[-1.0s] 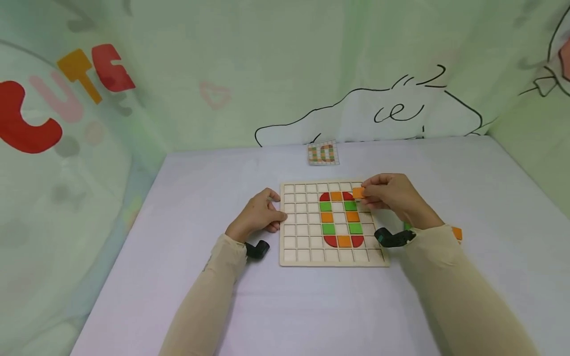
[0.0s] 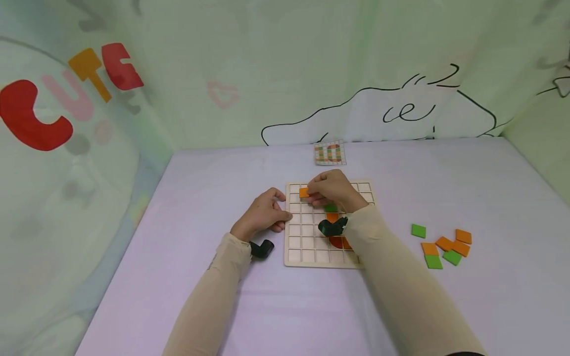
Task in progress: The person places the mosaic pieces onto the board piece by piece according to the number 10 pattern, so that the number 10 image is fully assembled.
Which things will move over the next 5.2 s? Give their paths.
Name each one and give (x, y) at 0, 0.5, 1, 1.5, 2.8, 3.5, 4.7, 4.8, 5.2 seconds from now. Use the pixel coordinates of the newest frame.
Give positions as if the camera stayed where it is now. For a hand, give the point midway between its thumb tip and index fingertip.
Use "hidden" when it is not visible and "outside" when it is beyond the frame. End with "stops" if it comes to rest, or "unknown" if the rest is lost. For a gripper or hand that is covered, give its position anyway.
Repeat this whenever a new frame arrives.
green square tile: (419, 230) (419, 230) (419, 230) (419, 230) (417, 232) (395, 215) (347, 196) (342, 195) (323, 194)
right hand: (320, 188) (313, 192) (312, 192) (328, 189) (429, 235) (409, 209) (362, 190) (358, 190) (339, 189)

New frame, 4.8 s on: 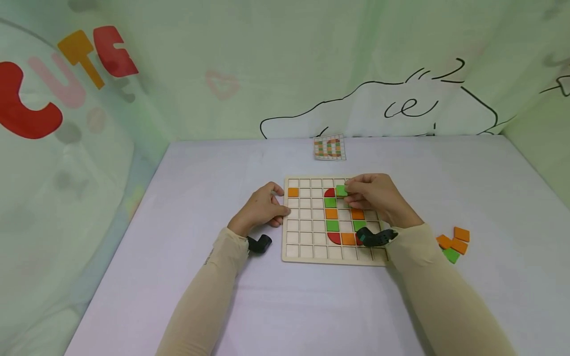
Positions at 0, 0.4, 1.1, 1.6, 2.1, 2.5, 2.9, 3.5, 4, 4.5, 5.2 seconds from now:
green square tile: (341, 191) (323, 189) (307, 189) stops
orange square tile: (444, 241) (444, 241) (444, 241) (444, 241) (444, 241) (444, 241) (444, 241) (444, 241) (440, 240) (425, 230) (388, 214)
right hand: (357, 185) (338, 185) (323, 184) (321, 185) (324, 184) (361, 193) (416, 205) (461, 236) (456, 239) (437, 225) (404, 209)

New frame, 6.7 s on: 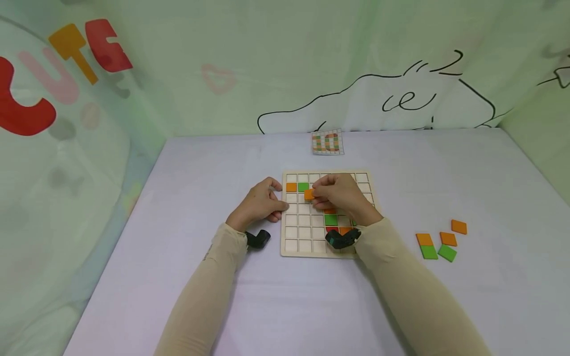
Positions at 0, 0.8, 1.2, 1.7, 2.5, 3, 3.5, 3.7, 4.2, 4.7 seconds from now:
green square tile: (447, 253) (447, 253) (447, 253) (447, 253) (447, 253) (446, 253) (445, 250) (444, 248) (417, 238) (374, 227)
right hand: (326, 190) (319, 191) (324, 192) (381, 198) (462, 246) (461, 254) (459, 253) (458, 247) (431, 235) (389, 223)

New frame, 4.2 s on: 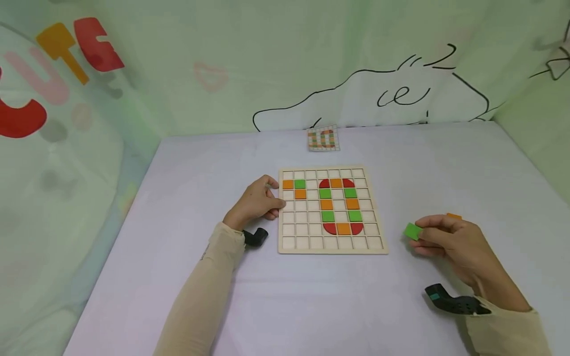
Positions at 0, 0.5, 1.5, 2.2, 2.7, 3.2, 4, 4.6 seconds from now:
green square tile: (412, 231) (371, 221) (319, 200) (304, 200) (301, 203) stops
right hand: (427, 228) (385, 218) (333, 196) (318, 196) (316, 198) (320, 198) (433, 213) (461, 219)

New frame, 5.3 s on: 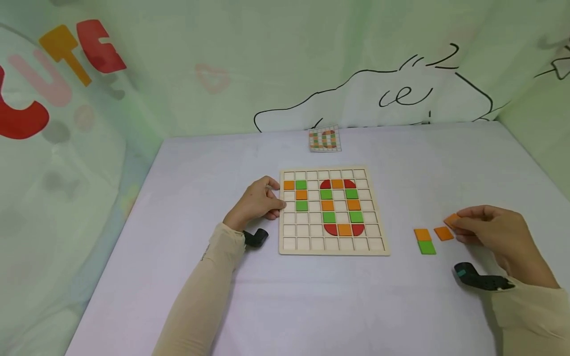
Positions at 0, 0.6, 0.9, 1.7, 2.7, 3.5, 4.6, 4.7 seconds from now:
orange square tile: (452, 221) (407, 212) (376, 210) (322, 209) (303, 216) stops
right hand: (460, 218) (420, 208) (391, 205) (337, 204) (318, 210) (329, 208) (439, 232) (437, 235)

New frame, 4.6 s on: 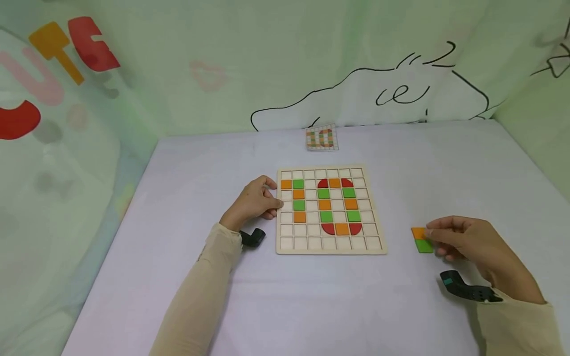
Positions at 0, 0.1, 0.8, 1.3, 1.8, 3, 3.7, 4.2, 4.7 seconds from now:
green square tile: (425, 246) (425, 246) (421, 245) (422, 250) (409, 237) (341, 226) (318, 223) (307, 225) (301, 227)
right hand: (436, 230) (434, 233) (433, 241) (435, 248) (415, 236) (356, 221) (333, 218) (322, 219) (316, 222)

